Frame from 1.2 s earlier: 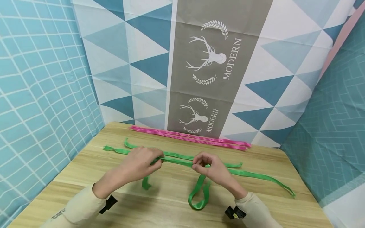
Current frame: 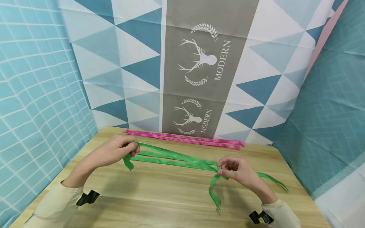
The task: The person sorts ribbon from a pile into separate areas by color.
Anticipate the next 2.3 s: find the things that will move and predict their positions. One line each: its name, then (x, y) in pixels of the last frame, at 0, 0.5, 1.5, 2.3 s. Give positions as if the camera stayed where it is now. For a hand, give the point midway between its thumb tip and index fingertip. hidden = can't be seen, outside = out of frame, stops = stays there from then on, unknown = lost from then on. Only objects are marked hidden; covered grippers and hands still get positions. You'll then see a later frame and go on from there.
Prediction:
green satin ribbon: (182, 156) (180, 157) (177, 157) (181, 167)
left hand: (133, 149) (129, 145) (117, 147) (107, 162)
right hand: (216, 170) (216, 180) (226, 176) (246, 179)

